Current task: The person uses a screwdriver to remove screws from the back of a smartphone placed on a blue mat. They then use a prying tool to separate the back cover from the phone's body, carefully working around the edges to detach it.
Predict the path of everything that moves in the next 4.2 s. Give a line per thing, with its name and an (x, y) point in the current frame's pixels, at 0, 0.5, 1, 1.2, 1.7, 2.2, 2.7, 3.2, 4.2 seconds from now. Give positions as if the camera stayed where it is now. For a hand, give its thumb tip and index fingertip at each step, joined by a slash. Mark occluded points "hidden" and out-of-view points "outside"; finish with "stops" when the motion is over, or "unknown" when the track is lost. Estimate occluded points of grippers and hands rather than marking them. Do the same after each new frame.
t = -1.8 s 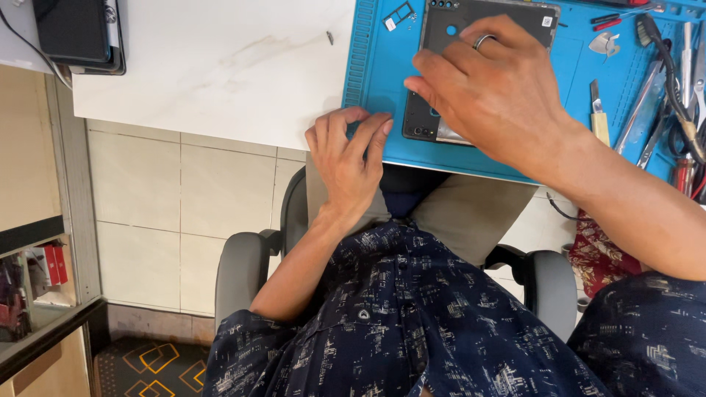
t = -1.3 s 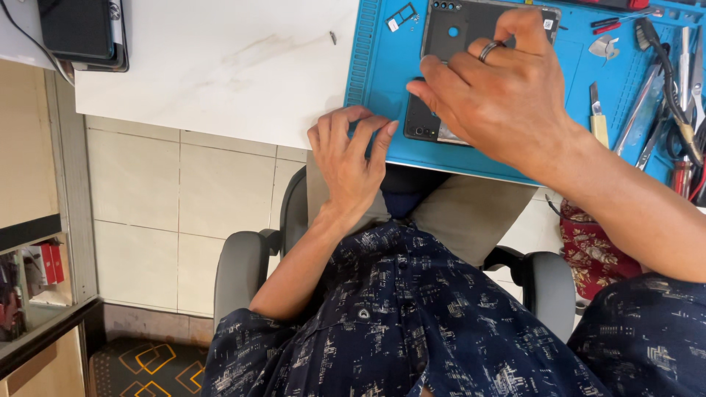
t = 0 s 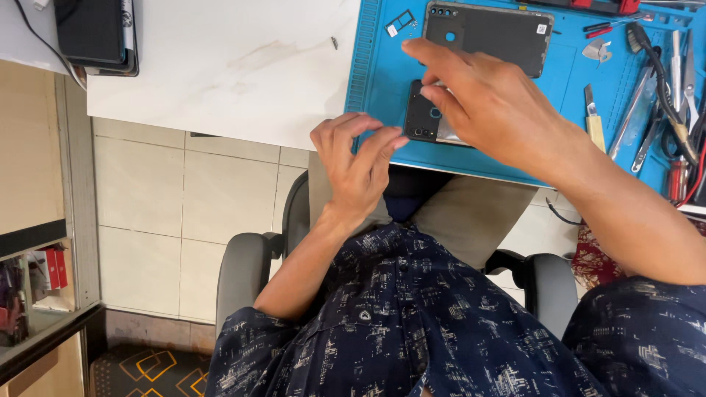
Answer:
silver precision screwdriver with red cap: hidden (479, 128) (476, 132) (470, 129) (444, 103) (444, 103) (473, 84) (466, 89) (465, 91)
left hand: (400, 134)/(399, 132) (409, 143)/(406, 142) (412, 141)/(409, 141) (415, 141)/(409, 135) (469, 224)/(470, 180) (467, 229)/(470, 167) stops
right hand: (431, 92)/(412, 50) (470, 125)/(490, 76) (461, 128)/(483, 81) (457, 124)/(473, 82) (437, 103)/(437, 65) (431, 105)/(429, 69) (476, 66)/(489, 43) (467, 72)/(479, 47) (464, 74)/(480, 45)

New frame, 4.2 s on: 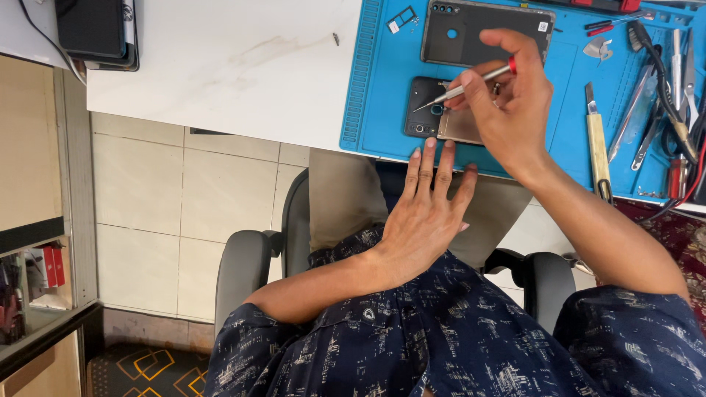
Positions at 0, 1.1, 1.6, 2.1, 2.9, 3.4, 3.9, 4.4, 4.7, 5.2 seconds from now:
silver precision screwdriver with red cap: (467, 87) (431, 102) (432, 102) (432, 103) (461, 8) (486, 55) (486, 69) (483, 70) (471, 77) (455, 81)
left hand: (464, 224)/(472, 165) (463, 225)/(470, 165) (464, 225)/(470, 166) (464, 224)/(471, 165) (465, 224)/(474, 165) (412, 102)/(409, 79) (415, 95)/(418, 97) (395, 97)/(399, 98) (428, 167)/(426, 165) (444, 182)/(443, 186)
right hand: (466, 71)/(483, 42) (445, 108)/(403, 60) (417, 101)/(410, 65) (439, 108)/(408, 64) outside (491, 37)/outside (484, 50)/(508, 10) (486, 50)/(510, 10) (469, 54)/(488, 20) (451, 61)/(467, 28)

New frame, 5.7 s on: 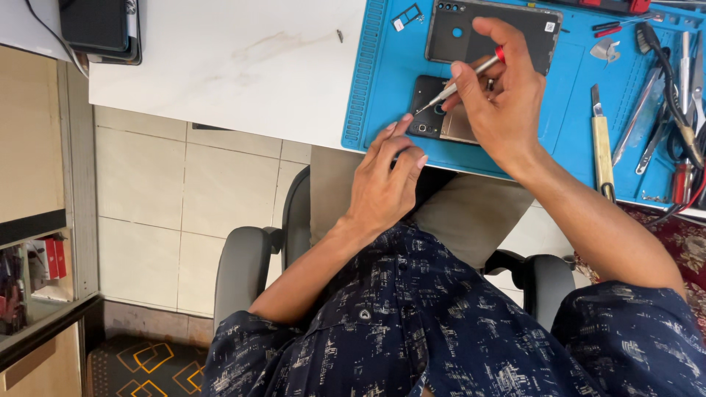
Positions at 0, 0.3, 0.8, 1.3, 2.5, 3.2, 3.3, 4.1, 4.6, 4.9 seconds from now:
silver precision screwdriver with red cap: (461, 82) (468, 78) (459, 86) (440, 102) hidden (446, 109) (449, 111) (486, 101) (481, 109) (496, 68)
left hand: (419, 155)/(420, 157) (414, 147)/(416, 150) (409, 152)/(414, 149) (397, 152)/(403, 149) (381, 145)/(395, 140) (386, 141)/(399, 136) (391, 142)/(398, 138) (429, 122)/(432, 123) (429, 116)/(431, 119) (457, 148)/(438, 104)
right hand: (453, 64)/(473, 28) (463, 60)/(486, 21) (452, 69)/(475, 31) (434, 110)/(427, 67) (416, 103)/(417, 92) (425, 120)/(395, 61) (445, 121)/(409, 70) (476, 95)/(489, 38) (467, 124)/(457, 77) (485, 68)/(489, 19)

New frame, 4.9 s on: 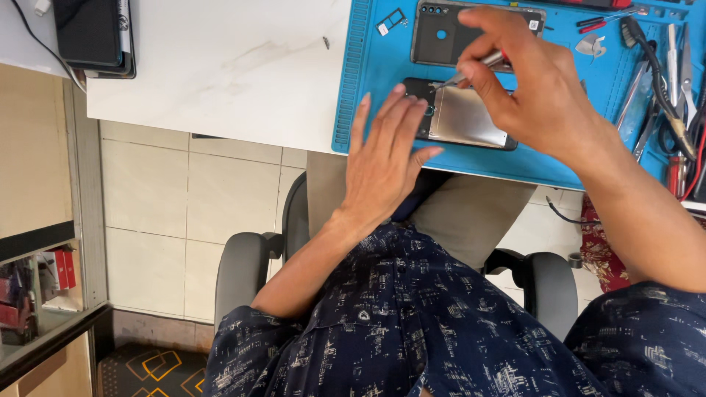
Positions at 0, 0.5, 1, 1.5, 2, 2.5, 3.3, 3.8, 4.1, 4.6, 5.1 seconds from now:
silver precision screwdriver with red cap: (477, 67) (468, 61) (461, 65) (462, 63) (448, 71) (449, 79) (440, 29) outside outside (472, 66) (472, 69)
left hand: (443, 148)/(422, 105) (452, 153)/(432, 117) (449, 153)/(435, 117) (447, 154)/(436, 115) (446, 155)/(437, 116) (448, 156)/(439, 118) (430, 150)/(431, 128) (393, 143)/(396, 128) (392, 142)/(395, 128) (417, 95)/(410, 83) (407, 92)/(411, 95)
right hand: (466, 68)/(466, 20) (459, 62)/(455, 15) (446, 70)/(447, 24) (458, 69)/(435, 15) (447, 53)/(435, 26) (452, 57)/(436, 17) unknown

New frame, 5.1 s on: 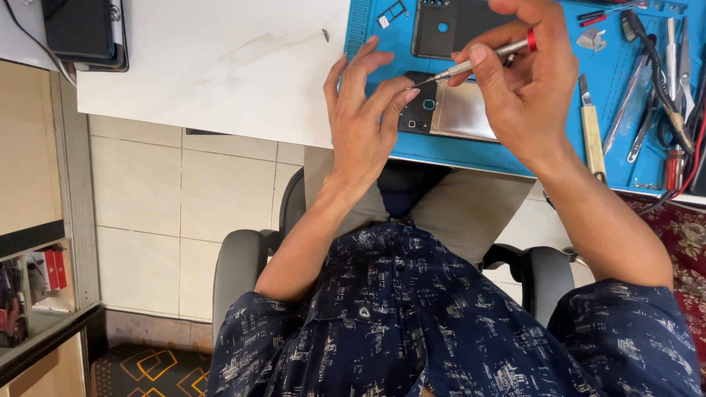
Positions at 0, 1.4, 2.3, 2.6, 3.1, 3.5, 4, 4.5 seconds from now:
silver precision screwdriver with red cap: (477, 63) (475, 71) (477, 82) (467, 83) (444, 85) (448, 85) (452, 85) (457, 85)
left hand: (409, 87)/(412, 90) (410, 89)/(410, 94) (382, 94)/(387, 92) (382, 97)/(391, 91) (376, 98)/(378, 102) (387, 99)/(389, 101) (375, 96)/(390, 96) (416, 111)/(411, 117)
right hand: (474, 47)/(495, 10) (475, 55)/(494, 20) (470, 72)/(478, 42) (457, 81)/(463, 46) (450, 84)/(433, 36) (447, 86)/(421, 33) (427, 79)/(427, 52) (457, 82)/(441, 39)

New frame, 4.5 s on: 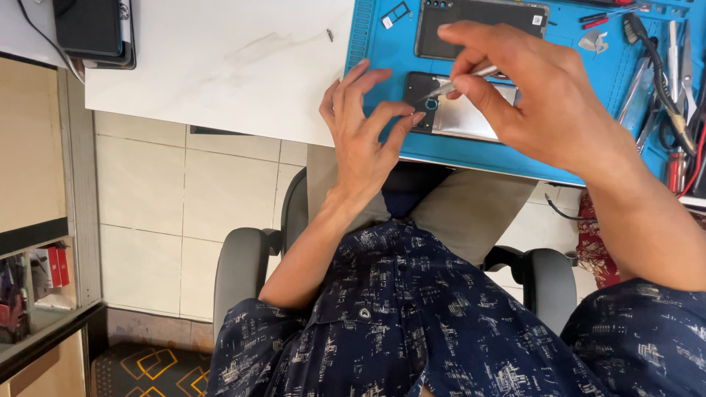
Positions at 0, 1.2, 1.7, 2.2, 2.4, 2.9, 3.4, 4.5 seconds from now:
silver precision screwdriver with red cap: (459, 84) (461, 100) (449, 101) (448, 102) (440, 108) (443, 109) hidden hidden
left hand: (419, 110)/(413, 116) (419, 113)/(414, 118) (400, 113)/(391, 104) (383, 105)/(381, 100) (381, 99)/(379, 110) (379, 106)/(378, 116) (390, 124)/(396, 128) (403, 129)/(400, 131)
right hand: (459, 81)/(444, 38) (455, 101)/(437, 64) (452, 99)/(429, 65) (444, 106)/(422, 73) (440, 108)/(419, 76) (440, 119)/(413, 73) (421, 104)/(416, 84) (430, 109)/(415, 72)

